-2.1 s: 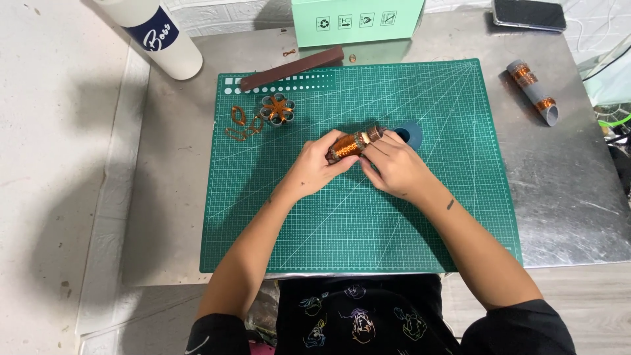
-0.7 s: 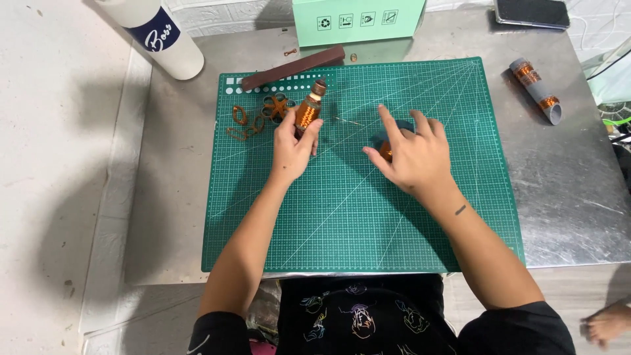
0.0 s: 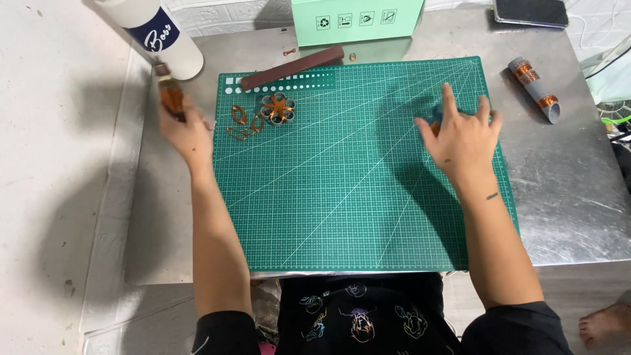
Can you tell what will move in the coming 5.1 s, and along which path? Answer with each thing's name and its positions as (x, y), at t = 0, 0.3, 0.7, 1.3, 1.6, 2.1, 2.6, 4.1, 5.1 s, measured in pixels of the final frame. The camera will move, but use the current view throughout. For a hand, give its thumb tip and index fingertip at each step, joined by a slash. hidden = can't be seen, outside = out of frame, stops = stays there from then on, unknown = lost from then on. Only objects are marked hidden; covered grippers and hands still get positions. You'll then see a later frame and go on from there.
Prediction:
copper-wound motor armature: (172, 97) (226, 95) (347, 140) (348, 146) (351, 149) (369, 174) (359, 151) (353, 153) (352, 145)
blue spool of copper wire: (443, 123) (455, 119) (455, 119) (455, 119) (455, 119) (455, 119) (455, 119) (455, 119) (439, 130)
left hand: (186, 96)/(186, 97) (244, 94)/(226, 85) (350, 155)/(348, 134) (347, 162)/(350, 141) (341, 165)/(345, 142) (360, 184)/(356, 170) (347, 164)/(345, 156) (340, 162)/(342, 153) (341, 156)/(337, 148)
right hand: (419, 122)/(448, 91) (420, 111)/(440, 75) (350, 162)/(352, 141) (357, 163)/(361, 166) (360, 163)/(362, 168) (375, 148)/(369, 155) (356, 165)/(357, 172) (361, 173)/(362, 182) (359, 164)/(353, 166)

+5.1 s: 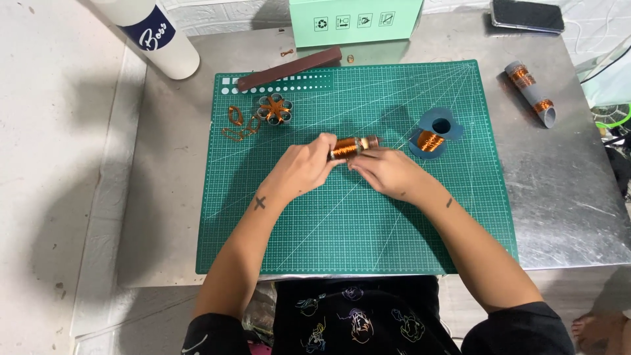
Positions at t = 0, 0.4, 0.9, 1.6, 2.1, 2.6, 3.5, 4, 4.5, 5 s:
copper-wound motor armature: (348, 148) (351, 159) (379, 183) (351, 143) (336, 145) (352, 178) (344, 144) (324, 120) (284, 100) (168, 92)
blue spool of copper wire: (435, 134) (410, 130) (407, 129) (407, 129) (392, 134) (381, 135) (369, 148) (372, 145) (393, 135) (452, 117)
left hand: (337, 159)/(333, 150) (344, 162)/(342, 158) (361, 181)/(366, 182) (352, 155)/(351, 128) (330, 160)/(330, 142) (342, 194)/(346, 173) (348, 160)/(354, 137) (327, 136)/(333, 121) (290, 112)/(293, 104) (180, 94)/(171, 92)
right hand: (355, 167)/(349, 169) (365, 161)/(357, 162) (380, 149)/(367, 156) (360, 158)/(361, 161) (357, 159)/(355, 163) (355, 163)/(350, 164) (371, 140)/(371, 134) (366, 147)/(365, 124) (375, 138)/(389, 103) (430, 117)/(458, 88)

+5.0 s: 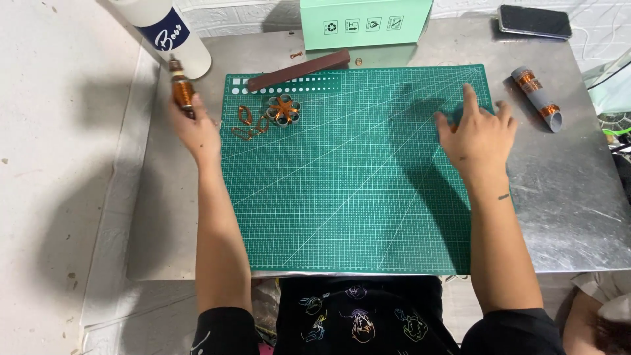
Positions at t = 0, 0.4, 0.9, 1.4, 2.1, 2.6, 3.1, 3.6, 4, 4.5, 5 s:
copper-wound motor armature: (182, 91) (181, 86) (260, 91) (294, 102) (341, 130) (355, 145) (384, 178) (353, 149) (374, 179) (342, 147) (363, 183)
left hand: (193, 93)/(185, 91) (195, 92)/(192, 83) (270, 101)/(267, 87) (301, 115)/(292, 92) (343, 144)/(342, 116) (344, 157)/(354, 134) (368, 181)/(374, 169) (342, 165)/(343, 149) (363, 193)/(364, 176) (334, 161)/(331, 147) (355, 193)/(357, 176)
right hand: (437, 119)/(466, 92) (443, 110)/(472, 82) (336, 267)/(317, 255) unknown

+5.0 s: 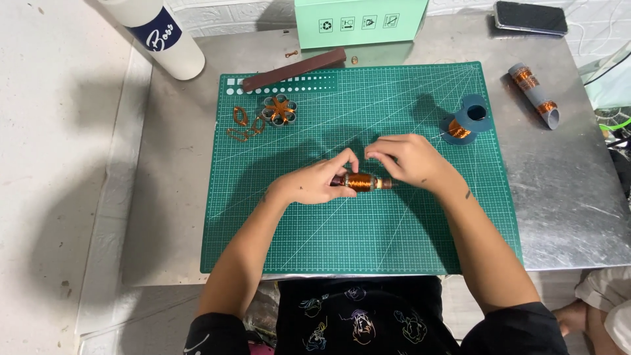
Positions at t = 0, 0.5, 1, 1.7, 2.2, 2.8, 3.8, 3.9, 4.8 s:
copper-wound motor armature: (360, 182) (335, 145) (350, 188) (340, 169) (347, 175) (335, 148) (345, 176) (344, 175) (339, 141)
blue spool of copper wire: (466, 120) (459, 147) (451, 143) (424, 144) (414, 146) (398, 146) (396, 141) (396, 141) (391, 135)
left hand: (352, 193)/(354, 176) (328, 159)/(327, 141) (342, 196)/(348, 181) (331, 181)/(336, 166) (341, 185)/(345, 168) (329, 161)/(330, 144) (340, 188)/(343, 163) (341, 188)/(344, 165) (346, 155)/(349, 140)
right hand: (371, 152)/(365, 158) (350, 172)/(348, 177) (362, 159)/(361, 161) (349, 172)/(351, 174) (357, 165)/(361, 174) (346, 165)/(350, 166) (348, 163)/(352, 166) (350, 162)/(352, 164) (356, 158)/(354, 149)

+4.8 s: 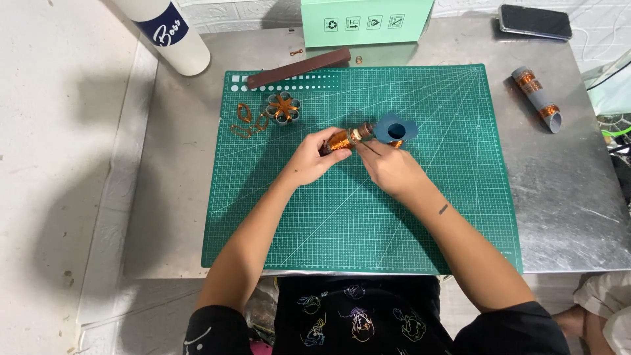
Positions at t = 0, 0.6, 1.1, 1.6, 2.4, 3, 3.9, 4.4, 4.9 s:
copper-wound motor armature: (342, 140) (335, 128) (318, 117) (254, 95) (220, 91) (342, 137) (350, 156) (363, 166) (355, 169)
blue spool of copper wire: (394, 135) (388, 137) (397, 138) (419, 136) (470, 124) stops
left hand: (349, 155)/(352, 140) (341, 138)/(344, 131) (324, 124)/(328, 123) (263, 96)/(259, 94) (233, 91)/(221, 80) (351, 151)/(349, 133) (345, 170)/(344, 149) (360, 182)/(357, 160) (348, 182)/(351, 160)
right hand: (359, 157)/(357, 148) (374, 143)/(376, 123) (378, 144)/(389, 106) (396, 139)/(422, 99) (397, 129)/(418, 85) (351, 157)/(352, 142) (363, 162)/(358, 163) (369, 168)/(362, 169) (366, 166)/(361, 171)

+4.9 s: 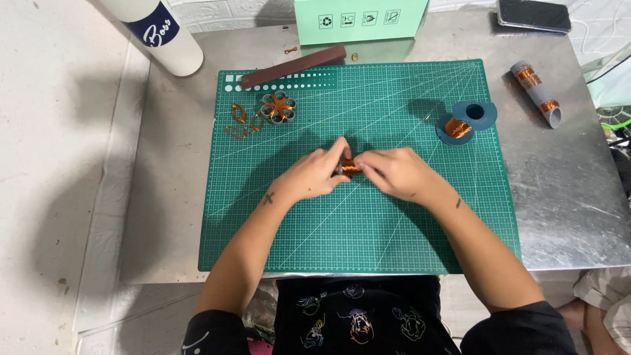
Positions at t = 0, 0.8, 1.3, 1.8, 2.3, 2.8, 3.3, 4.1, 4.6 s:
copper-wound motor armature: (351, 168) (346, 157) (356, 170) (369, 180) (371, 182) (370, 180) (363, 164) (360, 171) (373, 174)
blue spool of copper wire: (464, 122) (464, 122) (452, 120) (449, 119) (449, 119) (449, 119) (435, 120) (424, 136) (420, 139)
left hand: (345, 181)/(347, 159) (338, 173)/(335, 151) (344, 184)/(349, 163) (359, 194)/(359, 170) (362, 195)/(362, 171) (361, 194)/(360, 170) (355, 183)/(350, 159) (345, 179)/(352, 168) (354, 185)/(355, 178)
right hand: (362, 164)/(357, 170) (354, 179)/(356, 186) (357, 178)/(356, 182) (369, 161)/(365, 170) (369, 158)/(362, 165) (370, 157)/(362, 161) (367, 167)/(359, 172) (363, 162)/(362, 166) (374, 171)/(374, 173)

